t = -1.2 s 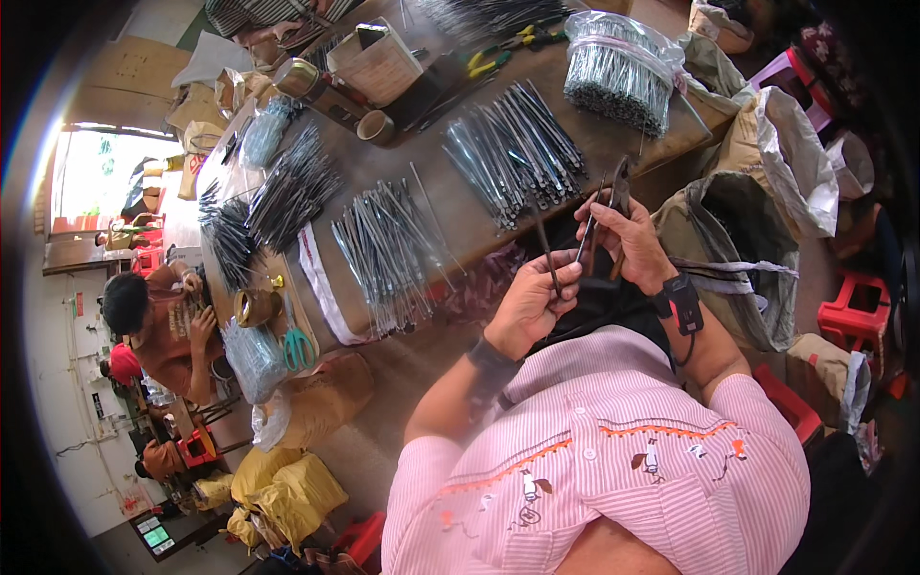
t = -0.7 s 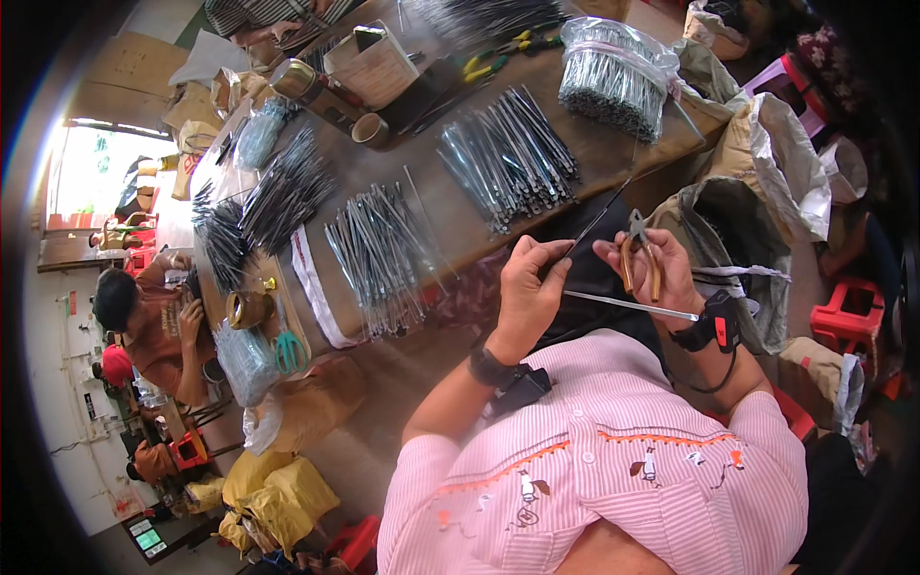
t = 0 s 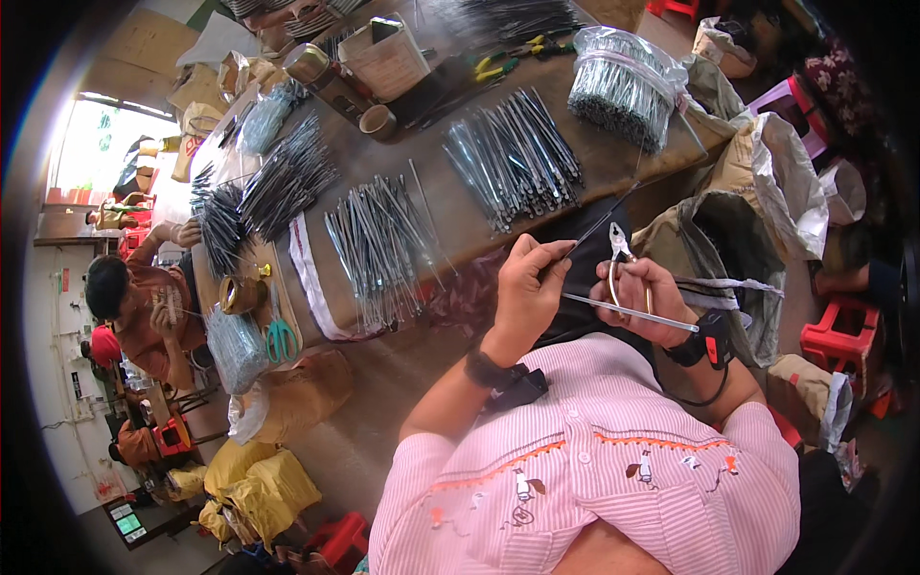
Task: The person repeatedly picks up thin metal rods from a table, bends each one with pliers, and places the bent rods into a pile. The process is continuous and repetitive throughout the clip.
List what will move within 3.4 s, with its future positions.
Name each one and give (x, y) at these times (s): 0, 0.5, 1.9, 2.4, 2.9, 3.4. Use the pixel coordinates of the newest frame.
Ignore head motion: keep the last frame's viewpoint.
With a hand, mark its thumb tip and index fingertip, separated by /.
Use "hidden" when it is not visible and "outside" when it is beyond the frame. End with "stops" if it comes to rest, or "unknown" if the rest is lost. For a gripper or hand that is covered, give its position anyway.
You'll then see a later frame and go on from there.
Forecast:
brown-handled pliers: (622, 262) (609, 256) (587, 221) (618, 217) (657, 213) (655, 202)
left hand: (563, 262)/(569, 242) (563, 262)/(567, 239) (429, 251)/(435, 245) (482, 226)/(459, 211) (459, 214)/(447, 208) (475, 193)/(462, 195)
right hand: (631, 275)/(604, 272) (622, 280)/(602, 239) (598, 252)/(584, 241) (621, 251)/(603, 238) (653, 235)/(638, 222) (653, 207)/(639, 205)

